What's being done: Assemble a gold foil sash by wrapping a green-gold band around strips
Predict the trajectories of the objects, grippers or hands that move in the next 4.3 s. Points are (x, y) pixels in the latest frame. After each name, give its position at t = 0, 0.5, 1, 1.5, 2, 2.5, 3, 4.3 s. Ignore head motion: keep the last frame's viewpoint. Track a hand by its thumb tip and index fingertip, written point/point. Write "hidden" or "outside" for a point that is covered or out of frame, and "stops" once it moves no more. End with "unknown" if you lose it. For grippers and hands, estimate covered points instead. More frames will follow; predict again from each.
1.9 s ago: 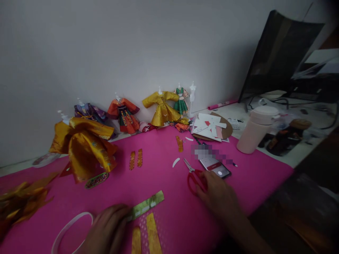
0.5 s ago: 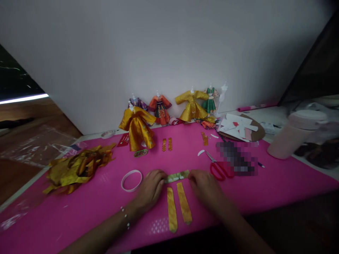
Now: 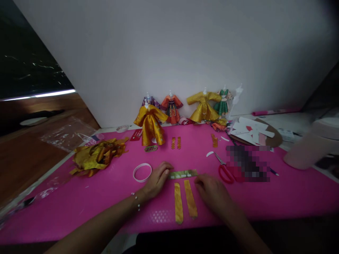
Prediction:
green-gold band: (183, 174) (181, 175) (181, 175) (181, 175) (181, 175) (181, 174) (178, 171) (174, 155)
left hand: (168, 170)/(173, 171) (167, 168)/(172, 169) (167, 184)/(171, 185) (178, 213)/(184, 208) (175, 195)/(178, 197) (176, 171)/(175, 172) (173, 171)/(177, 171) (175, 162)/(172, 167)
right hand: (200, 183)/(196, 184) (199, 186)/(195, 186) (196, 202)/(193, 205) (199, 208)/(194, 208) (198, 197)/(195, 200) (194, 167)/(189, 167) (184, 169)/(183, 169) (174, 163)/(174, 164)

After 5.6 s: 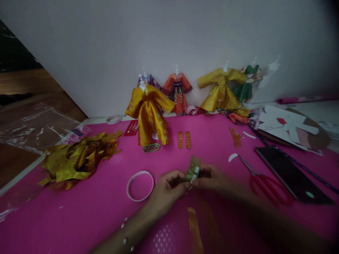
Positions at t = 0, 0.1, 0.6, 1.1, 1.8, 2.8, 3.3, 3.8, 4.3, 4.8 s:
green-gold band: (192, 175) (192, 175) (192, 176) (192, 176) (192, 176) (185, 170) (186, 175) (186, 173) (189, 172) (189, 175)
left hand: (191, 185)/(188, 187) (191, 185)/(188, 188) (192, 187)/(189, 190) (192, 187)/(189, 191) (193, 187)/(188, 188) (187, 178)/(183, 182) (188, 181)/(187, 183) (189, 180)/(185, 183) (191, 180)/(187, 184) (191, 184)/(187, 188)
right hand: (190, 185)/(188, 183) (191, 185)/(188, 183) (191, 188)/(189, 185) (192, 188)/(189, 187) (191, 187)/(189, 187) (192, 177)/(196, 177) (193, 180)/(190, 183) (194, 177)/(195, 184) (190, 177)/(194, 180) (189, 180)/(189, 180)

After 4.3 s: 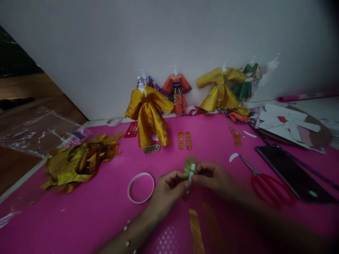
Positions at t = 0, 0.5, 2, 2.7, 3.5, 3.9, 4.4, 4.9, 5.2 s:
green-gold band: (189, 173) (190, 176) (190, 176) (191, 178) (191, 178) (192, 178) (192, 179) (186, 174) (186, 179)
left hand: (191, 181)/(188, 185) (192, 185)/(187, 189) (193, 184)/(186, 189) (195, 187)/(189, 189) (197, 190)/(188, 190) (196, 189)/(188, 191) (196, 190)/(188, 192) (190, 181)/(185, 184) (189, 181)/(184, 184)
right hand: (190, 178)/(195, 181) (190, 181)/(190, 181) (189, 183)/(188, 182) (191, 187)/(191, 187) (192, 188)/(189, 189) (191, 188)/(189, 189) (191, 189)/(190, 190) (193, 177)/(200, 175) (194, 181)/(190, 182)

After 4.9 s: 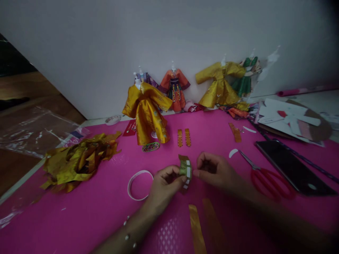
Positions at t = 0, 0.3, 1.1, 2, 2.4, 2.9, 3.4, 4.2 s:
green-gold band: (185, 171) (185, 176) (186, 176) (184, 175) (180, 180) (187, 181) stops
small white tape backing: hidden hidden hidden (191, 176) (194, 173) (193, 165) (191, 168) (188, 175)
left hand: (189, 178)/(184, 181) (188, 178)/(183, 181) (188, 180)/(187, 184) (183, 180)/(182, 181) (180, 180)/(179, 179) (184, 184)/(183, 186) (183, 173)/(184, 173) (182, 177)/(184, 180)
right hand: (192, 173)/(199, 172) (193, 177)/(189, 178) (194, 178)/(192, 184) (200, 177)/(197, 182) (198, 173)/(200, 176) (196, 168)/(197, 170) (195, 168)/(196, 172) (194, 169)/(193, 176)

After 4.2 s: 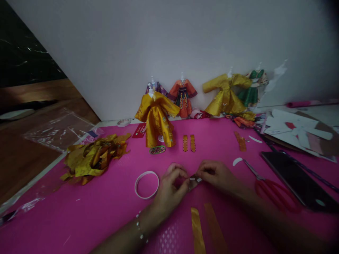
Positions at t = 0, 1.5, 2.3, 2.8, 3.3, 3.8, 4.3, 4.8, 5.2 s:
green-gold band: (193, 183) (185, 191) (184, 190) (182, 187) (188, 181) (190, 182) (191, 184) (191, 184) (190, 192)
long gold strip: (216, 230) (216, 230) (216, 230) (216, 230) (216, 230) (216, 230) (216, 230) (219, 236) (215, 229)
small white tape backing: (192, 179) hidden (47, 190) stops
left hand: (186, 179)/(188, 182) (32, 171)/(29, 169) (33, 191)/(27, 188) (95, 160)/(96, 158) (188, 175)/(193, 170) (182, 187)/(191, 183) (183, 188)/(191, 186) (185, 187)/(192, 186) (187, 195)/(193, 193)
right hand: (198, 173)/(197, 179) (197, 176)/(197, 183) (196, 175)/(196, 182) (197, 175)/(195, 174) (201, 170)/(197, 171) (204, 177)/(198, 177) (219, 197)/(217, 201) (216, 199)/(217, 203) (210, 196)/(209, 201)

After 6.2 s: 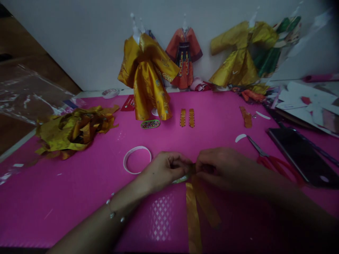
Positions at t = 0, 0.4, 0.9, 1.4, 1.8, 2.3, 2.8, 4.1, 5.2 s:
green-gold band: (183, 176) (183, 177) (184, 177) (184, 178) (184, 179) (184, 179) (184, 180) (185, 179) (184, 169)
long gold strip: (206, 202) (205, 201) (205, 201) (205, 201) (205, 201) (205, 201) (205, 201) (206, 201) (202, 184)
left hand: (191, 172)/(193, 168) (194, 172)/(195, 171) (194, 172)/(196, 170) (194, 172)/(197, 170) (194, 172)/(197, 170) (194, 172)/(198, 170) (196, 173)/(198, 170) (192, 176)/(197, 167) (190, 166)/(190, 156)
right hand: (202, 173)/(204, 177) (202, 171)/(202, 176) (203, 171)/(202, 176) (203, 171)/(202, 175) (203, 172)/(203, 176) (203, 171)/(202, 176) (203, 171)/(202, 176) (201, 169)/(198, 173) (196, 164)/(195, 165)

